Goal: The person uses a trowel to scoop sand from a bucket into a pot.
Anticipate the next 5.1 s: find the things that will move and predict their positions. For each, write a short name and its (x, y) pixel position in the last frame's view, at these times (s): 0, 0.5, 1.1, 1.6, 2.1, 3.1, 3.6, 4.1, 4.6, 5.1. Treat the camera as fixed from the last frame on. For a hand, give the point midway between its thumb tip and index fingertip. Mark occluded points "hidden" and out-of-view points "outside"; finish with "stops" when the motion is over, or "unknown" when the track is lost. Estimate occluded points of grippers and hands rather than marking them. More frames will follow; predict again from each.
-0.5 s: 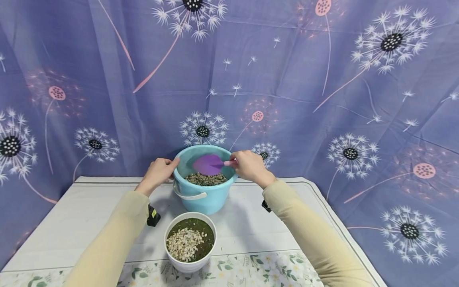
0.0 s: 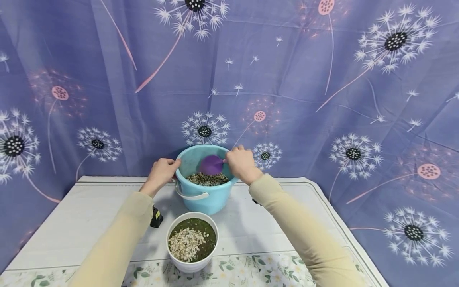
purple trowel with pink handle: (216, 164) (214, 164) (218, 175) (215, 180) (212, 177) (216, 167) (221, 160) (221, 170) (217, 199) (214, 219)
left hand: (183, 165) (183, 165) (183, 165) (183, 165) (183, 165) (183, 164) (172, 166) (170, 200) (178, 229) (182, 235)
right hand: (228, 160) (228, 159) (227, 170) (226, 178) (224, 175) (232, 167) (236, 162) (240, 171) (239, 199) (234, 218)

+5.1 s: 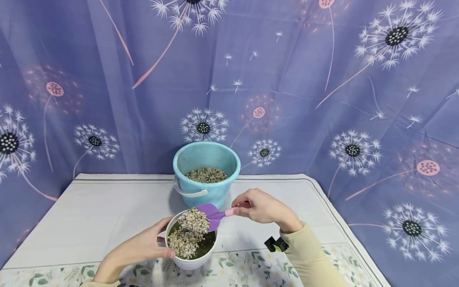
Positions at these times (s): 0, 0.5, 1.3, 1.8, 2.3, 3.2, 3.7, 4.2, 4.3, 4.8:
purple trowel with pink handle: (213, 217) (213, 221) (212, 222) (210, 224) (208, 225) (207, 220) (205, 215) (205, 212) stops
right hand: (233, 215) (232, 221) (233, 221) (229, 224) (227, 223) (227, 217) (227, 214) (227, 213) (229, 213) (233, 211)

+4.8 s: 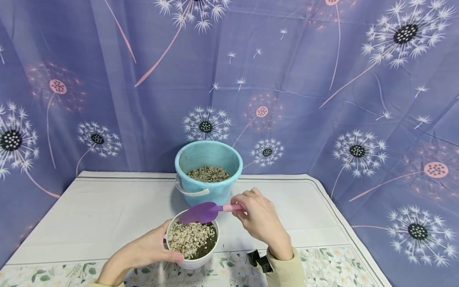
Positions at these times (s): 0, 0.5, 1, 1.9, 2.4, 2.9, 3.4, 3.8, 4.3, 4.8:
purple trowel with pink handle: (209, 210) (210, 206) (214, 197) (222, 167) (224, 160) (220, 161) (215, 163) (215, 163) (219, 174) (213, 177)
left hand: (188, 236) (188, 234) (188, 237) (176, 186) (180, 165) stops
right hand: (235, 211) (236, 207) (237, 204) (242, 177) (241, 165) (235, 163) (227, 160) (228, 158) (230, 163) (223, 178)

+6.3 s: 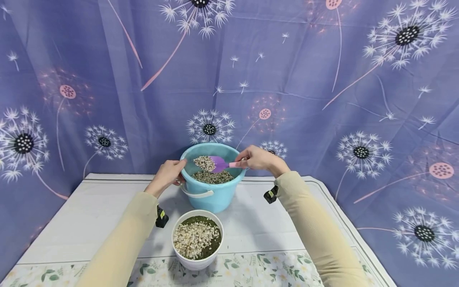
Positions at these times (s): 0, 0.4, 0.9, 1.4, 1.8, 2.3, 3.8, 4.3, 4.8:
purple trowel with pink handle: (219, 164) (224, 165) (223, 164) (222, 172) (221, 194) (214, 219) (215, 227) (214, 223) (214, 217)
left hand: (189, 166) (188, 165) (178, 177) (181, 218) (187, 232) stops
right hand: (235, 167) (238, 167) (240, 166) (243, 176) (241, 197) (235, 219) (235, 225) (235, 221) (237, 217)

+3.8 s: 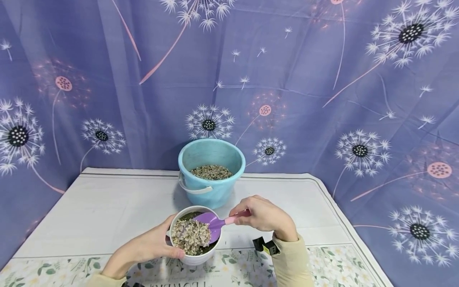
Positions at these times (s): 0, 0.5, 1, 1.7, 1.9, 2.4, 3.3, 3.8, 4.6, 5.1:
purple trowel with pink handle: (214, 224) (213, 220) (213, 214) (211, 205) (210, 205) (213, 200) (226, 162) (225, 157) (221, 159) (216, 161)
left hand: (188, 230) (188, 230) (188, 230) (187, 229) (187, 228) (188, 230) (180, 180) (184, 161) stops
right hand: (234, 222) (234, 218) (236, 214) (234, 206) (234, 204) (235, 202) (245, 167) (239, 160) (233, 157) (228, 156)

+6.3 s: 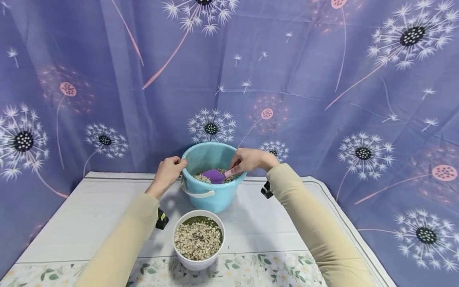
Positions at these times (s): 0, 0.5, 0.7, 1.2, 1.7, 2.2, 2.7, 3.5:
purple trowel with pink handle: (218, 176) (222, 167) (223, 165) (226, 164) (227, 171) (223, 195) (216, 223) (217, 224)
left hand: (185, 165) (186, 164) (186, 164) (187, 163) (178, 172) (180, 205) (187, 225) (193, 234)
right hand: (233, 176) (239, 169) (243, 167) (243, 167) (248, 174) (249, 196) (239, 221) (236, 226)

